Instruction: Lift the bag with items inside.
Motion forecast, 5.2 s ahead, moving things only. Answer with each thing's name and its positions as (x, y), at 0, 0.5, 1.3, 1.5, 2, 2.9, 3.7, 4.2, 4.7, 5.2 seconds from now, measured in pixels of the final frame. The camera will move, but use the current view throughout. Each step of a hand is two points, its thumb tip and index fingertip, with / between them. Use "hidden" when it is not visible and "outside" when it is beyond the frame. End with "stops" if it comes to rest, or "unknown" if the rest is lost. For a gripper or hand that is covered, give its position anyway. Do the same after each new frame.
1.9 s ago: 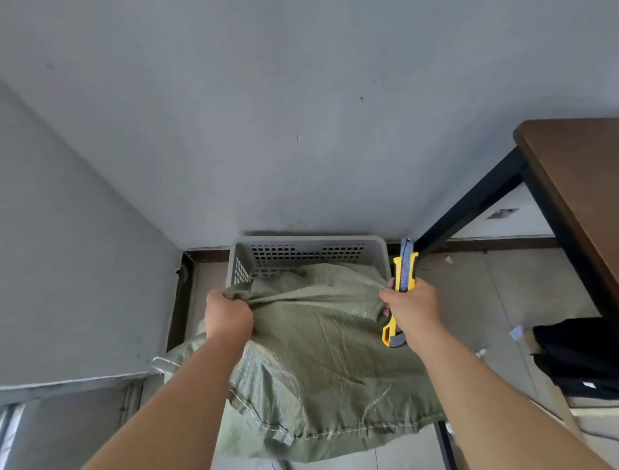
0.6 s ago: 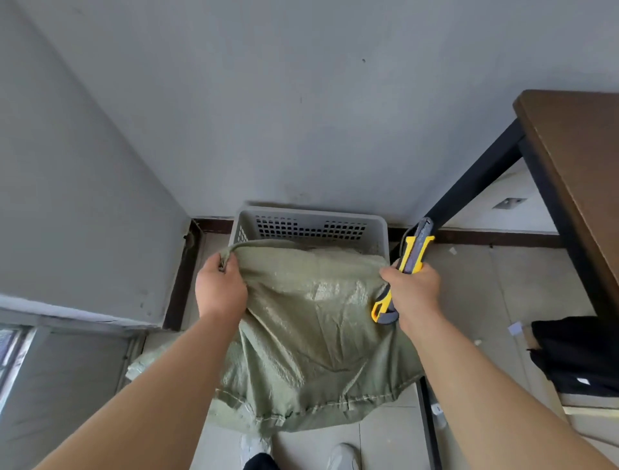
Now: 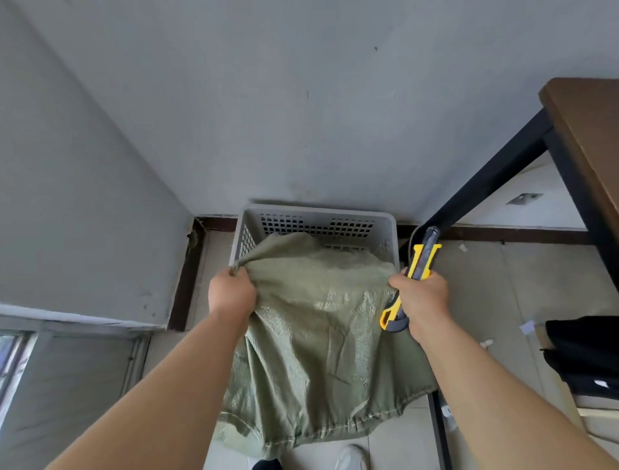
green woven sack: (319, 341) (319, 326) (319, 308) (319, 316) (310, 322) (303, 307) (299, 281) (307, 264) (320, 247) (342, 224)
yellow and black utility knife: (413, 278) (421, 240) (402, 225) (395, 239) (390, 294) (388, 295) (388, 286) (430, 242) (478, 193) (504, 147)
left hand: (239, 267)/(246, 270) (245, 215)/(248, 227) (243, 248)/(250, 242) (248, 242)/(254, 239) (245, 251)/(250, 241) (278, 334)/(283, 311) (237, 257)/(246, 252) (224, 237)/(231, 231) (221, 188)/(224, 180) (219, 156)/(222, 154)
right hand: (393, 277)/(401, 276) (400, 239)/(409, 238) (380, 227)/(390, 226) (374, 242)/(384, 240) (361, 304)/(379, 297) (365, 297)/(375, 299) (383, 297)/(384, 290) (420, 249)/(425, 253) (459, 202)/(464, 204) (473, 158)/(490, 150)

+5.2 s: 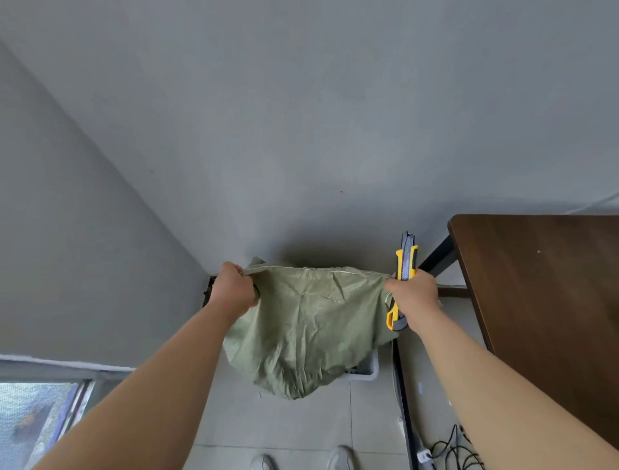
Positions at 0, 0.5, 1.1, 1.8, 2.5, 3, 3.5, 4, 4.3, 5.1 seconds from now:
green woven sack: (309, 325) (312, 312) (311, 287) (303, 270) (301, 272) (298, 271) (290, 262) (280, 266) (278, 280) (275, 279)
yellow and black utility knife: (403, 280) (403, 262) (394, 230) (394, 198) (393, 193) (387, 188) (396, 175) (391, 165) (388, 173) (399, 151)
left hand: (241, 283)/(242, 279) (235, 274)/(243, 270) (254, 236)/(266, 223) (232, 206)/(241, 193) (225, 199)/(236, 188) (216, 202)/(229, 188) (207, 187)/(220, 173) (183, 186)/(206, 173) (184, 195)/(207, 179) (182, 178)/(212, 164)
right hand: (389, 283)/(394, 283) (386, 265)/(394, 264) (378, 233)/(386, 232) (373, 199)/(381, 201) (370, 194)/(379, 193) (364, 187)/(375, 187) (369, 177)/(382, 176) (359, 175)/(376, 171) (352, 183)/(370, 180) (351, 166)/(372, 158)

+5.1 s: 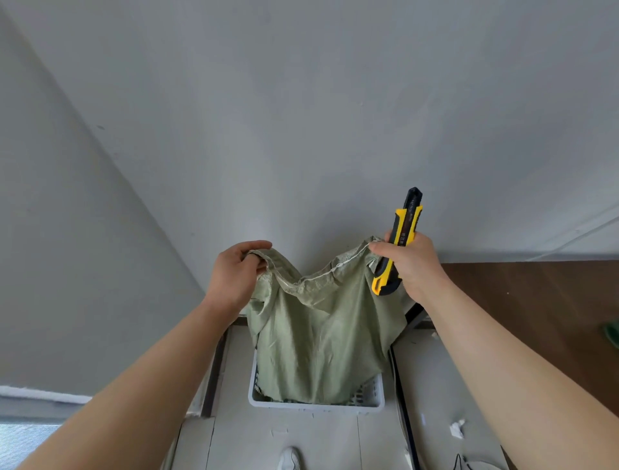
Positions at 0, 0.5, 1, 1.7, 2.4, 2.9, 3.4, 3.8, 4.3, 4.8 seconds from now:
green woven sack: (319, 329) (316, 332) (315, 332) (313, 327) (314, 326) (314, 318) (318, 320) (308, 307) (306, 296) (311, 291)
yellow and black utility knife: (399, 241) (389, 242) (399, 235) (398, 226) (402, 232) (413, 220) (414, 238) (417, 219) (411, 210) (414, 204)
left hand: (251, 258)/(270, 247) (241, 257)/(262, 248) (242, 252)/(261, 241) (230, 243)/(251, 231) (226, 239)/(250, 230) (219, 233)/(242, 222) (231, 250)/(233, 247) (224, 227)/(222, 231) (221, 212)/(222, 217) (237, 194)/(239, 196)
right hand: (367, 249)/(382, 246) (359, 247)/(373, 244) (366, 240)/(382, 237) (364, 229)/(381, 226) (369, 232)/(389, 230) (374, 224)/(395, 220) (379, 242)/(389, 235) (380, 216)/(396, 223) (378, 207)/(393, 211) (378, 201)/(395, 205)

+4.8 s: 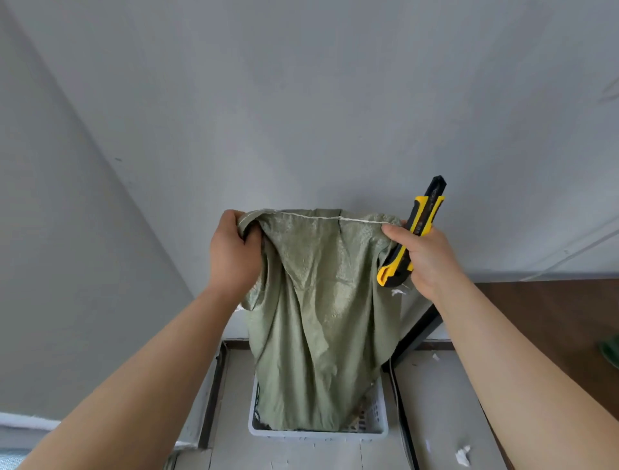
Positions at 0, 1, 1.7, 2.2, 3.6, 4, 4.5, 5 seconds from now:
green woven sack: (319, 315) (322, 299) (323, 310) (323, 316) (333, 289) (331, 278) (334, 263) (329, 246)
yellow and black utility knife: (413, 232) (420, 205) (421, 230) (420, 228) (441, 192) (439, 178) (446, 137) (448, 131)
left hand: (248, 223)/(250, 225) (238, 202)/(240, 199) (273, 228)/(254, 205) (251, 231)/(250, 234) (247, 179)/(254, 181) (241, 168)/(248, 171) (224, 138)/(234, 138) (235, 111)/(239, 119)
right hand: (380, 229)/(396, 232) (385, 203)/(402, 207) (390, 222)/(405, 228) (393, 229)/(411, 233) (408, 192)/(426, 192) (405, 178)/(428, 180) (408, 137)/(434, 138) (410, 130)/(433, 131)

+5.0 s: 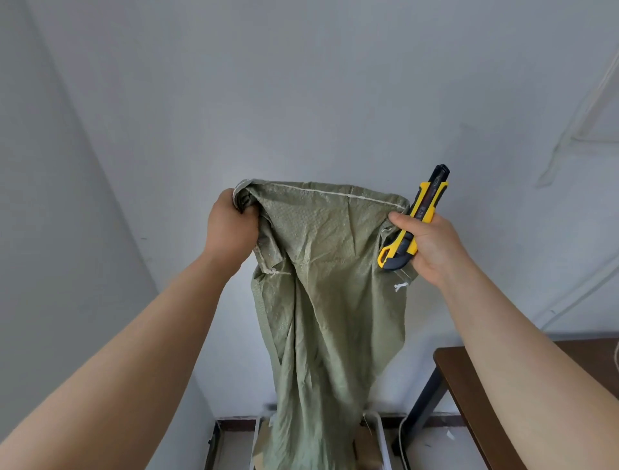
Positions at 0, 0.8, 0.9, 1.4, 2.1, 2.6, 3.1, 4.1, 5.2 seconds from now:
green woven sack: (327, 312) (335, 287) (339, 280) (352, 263) (360, 194) (342, 229) (346, 237) hidden hidden
yellow and black utility knife: (415, 218) (429, 190) (434, 180) (459, 162) outside (487, 60) (519, 14) hidden hidden
left hand: (250, 206)/(253, 211) (263, 196)/(258, 176) (271, 189)/(264, 169) (278, 152)/(270, 136) (258, 22)/(243, 5) (241, 87)/(230, 69) (165, 42)/(146, 29) unknown
right hand: (386, 217)/(403, 218) (400, 188)/(420, 192) (403, 179)/(426, 185) (424, 158)/(448, 164) outside/(491, 3) (442, 58)/(464, 56) (466, 11)/(486, 10) unknown

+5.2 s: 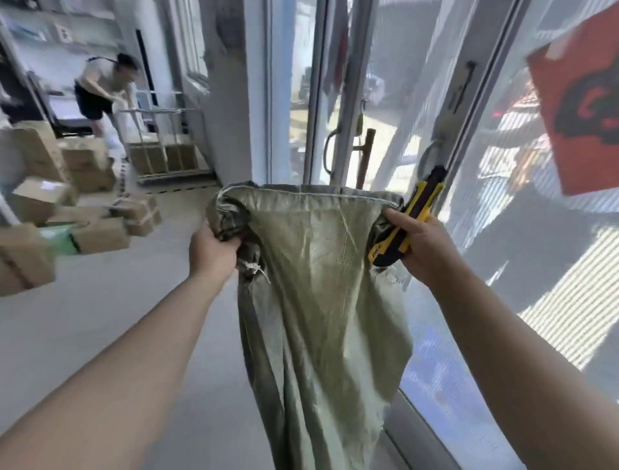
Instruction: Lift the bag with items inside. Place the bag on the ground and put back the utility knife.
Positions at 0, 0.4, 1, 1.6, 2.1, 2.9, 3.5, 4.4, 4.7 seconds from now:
green woven sack: (324, 320) (213, 286) (144, 223) (135, 174) (110, 146) (133, 209) (159, 275) (168, 288) (168, 288)
yellow and black utility knife: (409, 217) (267, 196) (201, 164) (179, 132) (158, 110) (166, 188) (185, 260) (187, 208) (202, 189)
left hand: (239, 233)/(232, 228) (140, 235)/(132, 236) (102, 184)/(97, 186) (98, 146)/(92, 144) (85, 118)/(78, 115) (109, 202)/(102, 203) (143, 275)/(140, 275) (150, 203)/(153, 203) (177, 171)/(181, 172)
right hand: (384, 214)/(389, 215) (251, 198)/(254, 197) (190, 164)/(192, 165) (167, 131)/(172, 133) (149, 111)/(152, 112) (161, 191)/(162, 190) (181, 262)/(180, 264) (182, 208)/(186, 207) (199, 188)/(201, 186)

